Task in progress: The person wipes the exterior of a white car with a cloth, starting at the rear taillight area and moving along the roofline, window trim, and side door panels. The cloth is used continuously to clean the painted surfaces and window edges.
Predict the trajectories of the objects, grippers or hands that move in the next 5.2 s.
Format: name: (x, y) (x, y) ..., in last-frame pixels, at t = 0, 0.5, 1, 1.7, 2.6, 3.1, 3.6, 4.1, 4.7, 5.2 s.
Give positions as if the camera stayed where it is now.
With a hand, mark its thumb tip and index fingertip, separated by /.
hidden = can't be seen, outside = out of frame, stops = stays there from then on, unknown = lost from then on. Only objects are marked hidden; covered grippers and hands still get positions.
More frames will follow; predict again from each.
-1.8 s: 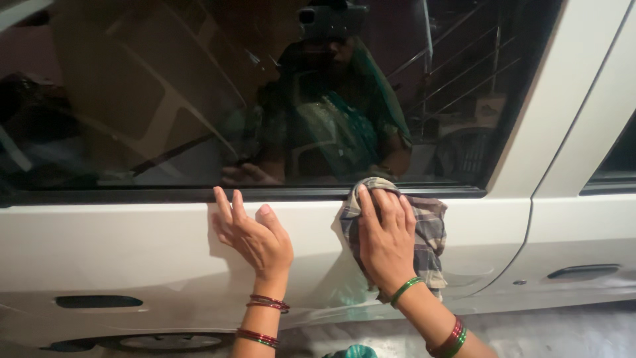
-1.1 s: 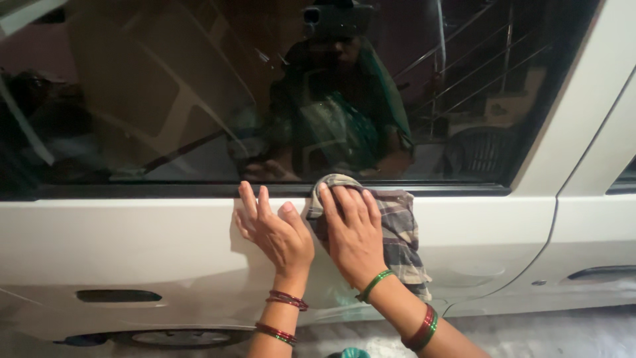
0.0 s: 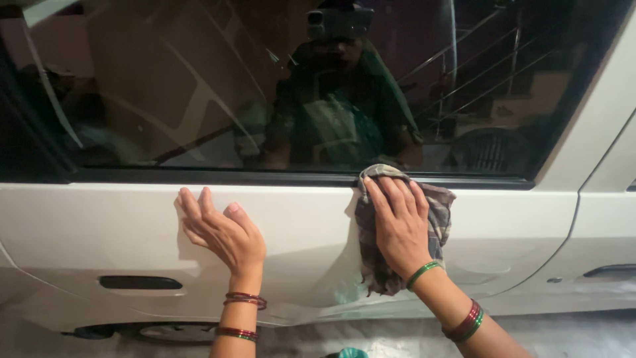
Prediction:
plaid cloth: (401, 225) (375, 221) (334, 217) (300, 216) (318, 218) (297, 213) (283, 208) (247, 210) (193, 211) (161, 211)
left hand: (234, 205)/(205, 189) (232, 206)/(205, 189) (230, 207)/(206, 189) (229, 206)/(208, 190) (230, 210)/(203, 191) (227, 215)/(194, 196) (227, 220)/(189, 196) (197, 226)/(168, 204) (78, 210)/(33, 196) (75, 205)/(40, 187)
right hand: (381, 205)/(369, 178) (349, 207)/(332, 178) (301, 211)/(282, 177) (262, 214)/(240, 181) (293, 207)/(265, 179) (263, 208)/(234, 178) (237, 215)/(217, 178) (202, 213)/(176, 175) (154, 207)/(120, 175) (112, 206)/(83, 174)

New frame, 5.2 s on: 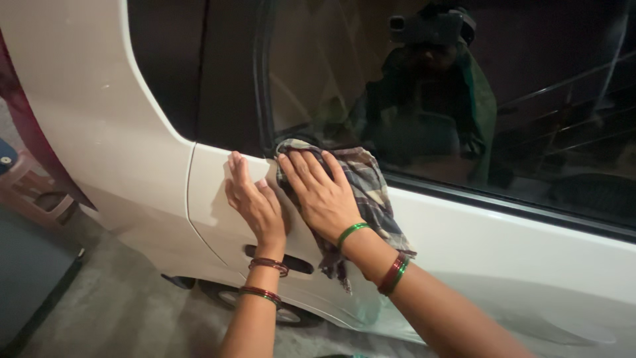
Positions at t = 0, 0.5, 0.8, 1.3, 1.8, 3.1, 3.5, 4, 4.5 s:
plaid cloth: (341, 204) (325, 204) (337, 212) (356, 227) (327, 217) (342, 220) (319, 210) (294, 204) (263, 195)
left hand: (260, 179)/(240, 158) (263, 179)/(242, 160) (260, 181)/(242, 159) (261, 182)/(241, 159) (262, 179)/(243, 159) (259, 183)/(239, 160) (246, 184)/(230, 162) (205, 174)/(181, 152) (224, 170)/(183, 153)
right hand: (297, 189)/(285, 155) (284, 187)/(270, 154) (302, 198)/(282, 166) (327, 209)/(305, 181) (294, 204)/(275, 173) (314, 205)/(291, 178) (284, 198)/(261, 170) (256, 194)/(234, 164) (222, 186)/(201, 157)

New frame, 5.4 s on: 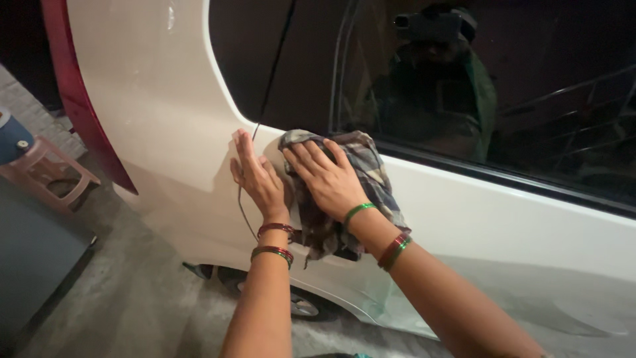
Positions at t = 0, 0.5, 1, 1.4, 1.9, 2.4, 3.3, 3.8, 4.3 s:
plaid cloth: (341, 193) (389, 206) (428, 214) (404, 209) (371, 201) (406, 214) (488, 239) (437, 224) (438, 229)
right hand: (309, 178)/(289, 148) (364, 187)/(343, 158) (406, 194)/(387, 168) (360, 193)/(364, 162) (324, 189)/(328, 153) (373, 193)/(373, 163) (460, 214)/(482, 185) (396, 203)/(411, 173) (408, 208)/(411, 178)

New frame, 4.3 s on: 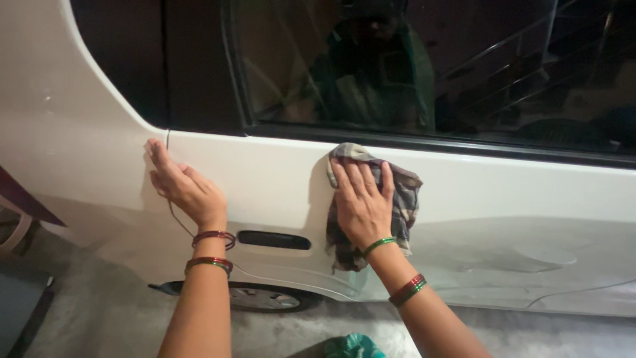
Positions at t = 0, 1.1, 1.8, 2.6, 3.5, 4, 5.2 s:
plaid cloth: (372, 204) (491, 213) (546, 218) (553, 220) (614, 229) (600, 233) outside
left hand: (184, 164)/(158, 142) (412, 173)/(399, 141) (430, 181)/(420, 151) (427, 182)/(416, 152) (430, 181)/(417, 152) (431, 182)/(421, 152) (492, 201)/(494, 171)
right hand: (342, 189)/(337, 159) (468, 194)/(477, 164) (526, 197)/(553, 168) (531, 200)/(549, 170) (604, 200)/outside (573, 215)/(594, 184) outside

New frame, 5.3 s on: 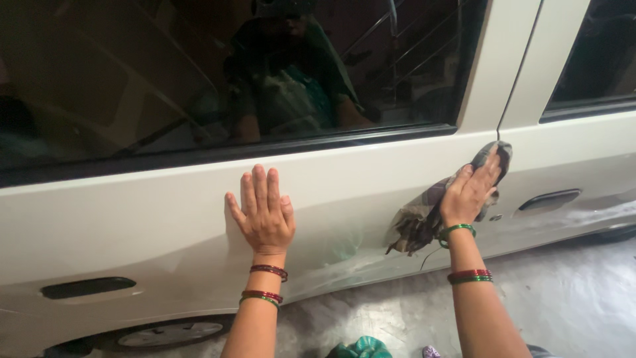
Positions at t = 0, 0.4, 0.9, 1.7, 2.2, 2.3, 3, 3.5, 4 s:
plaid cloth: (456, 199) (437, 214) (400, 217) (442, 192) (458, 194) (459, 197) (415, 222) (398, 218) (427, 219)
right hand: (466, 168)/(495, 150) (438, 185)/(471, 172) (381, 209)/(395, 176) (443, 174)/(453, 136) (465, 169)/(491, 138) (468, 170)/(497, 143) (403, 206)/(429, 187) (390, 219)/(394, 184) (424, 211)/(446, 183)

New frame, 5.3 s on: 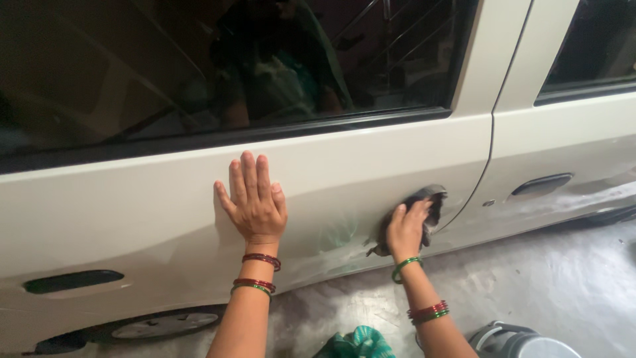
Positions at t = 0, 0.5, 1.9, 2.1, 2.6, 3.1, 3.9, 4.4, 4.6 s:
plaid cloth: (410, 220) (378, 211) (419, 206) (388, 207) (372, 209) (431, 202) (371, 211) (405, 203) (427, 200)
right hand: (400, 206)/(424, 197) (357, 224)/(366, 190) (413, 204)/(434, 178) (381, 210)/(396, 177) (380, 207)/(375, 177) (427, 204)/(448, 173) (363, 214)/(369, 185) (411, 209)/(418, 173) (427, 205)/(443, 170)

